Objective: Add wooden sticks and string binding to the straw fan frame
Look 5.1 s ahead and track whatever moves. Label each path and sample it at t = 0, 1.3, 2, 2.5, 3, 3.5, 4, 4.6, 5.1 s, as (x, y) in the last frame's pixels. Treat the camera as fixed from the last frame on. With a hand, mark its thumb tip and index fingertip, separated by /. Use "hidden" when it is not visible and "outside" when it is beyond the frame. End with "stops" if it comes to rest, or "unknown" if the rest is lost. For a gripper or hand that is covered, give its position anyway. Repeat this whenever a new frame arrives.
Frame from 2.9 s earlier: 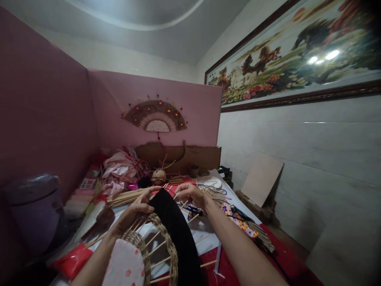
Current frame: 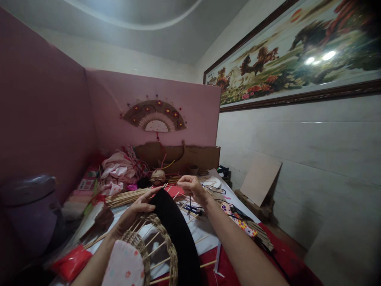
woven straw fan frame with black band: (155, 242) (154, 243) (153, 242) (152, 241) (150, 242) (144, 240) (143, 240) (140, 241) (139, 242)
black binding string: (190, 200) (190, 208) (189, 208) (192, 206) (171, 196) (170, 195) (170, 193) (170, 206) (167, 205)
left hand: (154, 207)/(163, 187) (152, 209)/(164, 188) (149, 209)/(160, 190) (149, 208)/(160, 189) (147, 208)/(158, 188) (137, 204)/(147, 184) (136, 203)/(145, 182) (132, 203)/(139, 182) (132, 204)/(138, 184)
right hand: (178, 184)/(181, 186) (175, 199)/(176, 199) (173, 198)/(174, 199) (172, 202)/(171, 200) (172, 199)/(170, 200) (176, 198)/(177, 200) (180, 198)/(179, 198) (175, 208)/(172, 208) (171, 209)/(169, 208)

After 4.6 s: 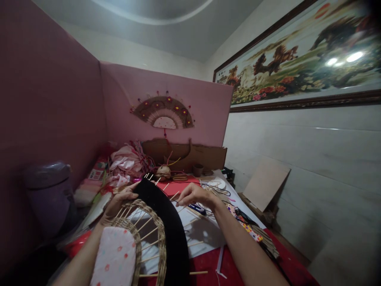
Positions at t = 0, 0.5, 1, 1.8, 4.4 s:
woven straw fan frame with black band: (145, 233) (144, 234) (142, 233) (140, 230) (171, 209)
black binding string: (175, 202) (173, 201) (175, 197) (174, 205) (199, 180)
right hand: (180, 205)/(177, 205) (176, 205)/(175, 204) (182, 200)/(180, 201) (177, 210)/(174, 209) (197, 180)/(195, 184)

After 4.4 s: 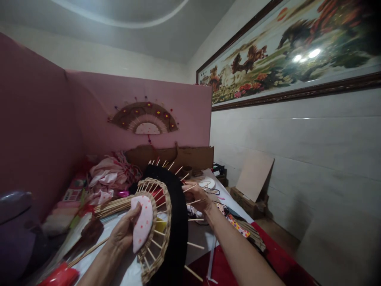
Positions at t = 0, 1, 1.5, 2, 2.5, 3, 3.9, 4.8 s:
woven straw fan frame with black band: (160, 220) (141, 216) (140, 216) (138, 216) (137, 215) (135, 211) (132, 206) (129, 197)
black binding string: (185, 186) (177, 180) (172, 187) (171, 192) (167, 196) (164, 198) stops
left hand: (142, 207)/(145, 205) (123, 203)/(122, 199) (122, 203)/(122, 198) (119, 202)/(120, 198) (117, 202)/(118, 198) (114, 202)/(116, 198) (111, 203)/(112, 198) (111, 199)/(111, 194)
right hand: (182, 187)/(181, 191) (183, 181)/(184, 186) (177, 190)/(178, 196) (174, 197)/(176, 201) (170, 199)/(170, 205) (170, 204)/(167, 208) (169, 207)/(170, 212) (171, 203)/(170, 208)

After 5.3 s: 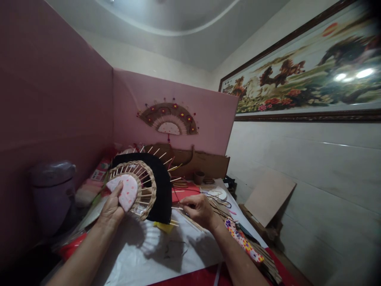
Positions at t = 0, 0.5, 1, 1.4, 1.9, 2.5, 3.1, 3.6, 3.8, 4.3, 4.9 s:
woven straw fan frame with black band: (141, 182) (139, 179) (138, 177) (136, 177) (134, 176) (133, 174) (133, 175) (134, 175) (135, 176) (137, 176) (140, 174)
black binding string: (177, 197) (178, 199) (176, 204) (174, 208) (175, 206) (177, 200) (177, 197) (174, 201) (174, 202) (175, 206) (183, 204)
left hand: (125, 184)/(126, 178) (124, 185)/(121, 179) (121, 185)/(120, 180) (119, 184)/(118, 177) (117, 185)/(118, 179) (115, 185)/(114, 178) (117, 185)/(115, 178) unknown
right hand: (183, 206)/(179, 209) (183, 206)/(183, 215) (181, 212)/(181, 217) (180, 217)/(180, 222) (183, 214)/(179, 219) (184, 208)/(185, 213) (179, 204)/(179, 209) (176, 209)/(174, 214) (175, 209)/(175, 216) (173, 206)/(172, 213) (178, 199)/(179, 206)

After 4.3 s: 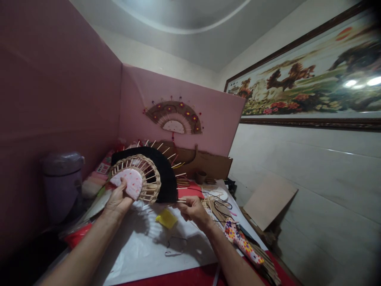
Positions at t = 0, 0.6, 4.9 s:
black binding string: (179, 203) (186, 201) (187, 191)
left hand: (126, 179)/(126, 173) (139, 179)/(138, 172) unknown
right hand: (176, 203)/(175, 209) (182, 196)/(182, 203) (188, 197)/(185, 190)

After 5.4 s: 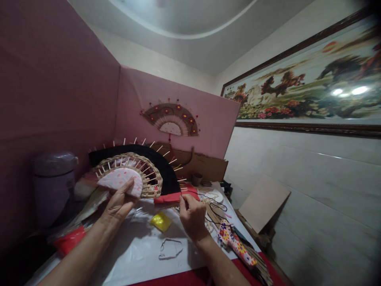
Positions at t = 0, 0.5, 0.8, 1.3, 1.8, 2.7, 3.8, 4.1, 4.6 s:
right hand: (183, 198)/(181, 201) (190, 189)/(189, 195) (190, 191)/(188, 194) (187, 195)/(186, 199) (188, 195)/(188, 202) (191, 195)/(189, 194) (190, 196)/(189, 201) (190, 199)/(189, 206) (186, 199)/(186, 206)

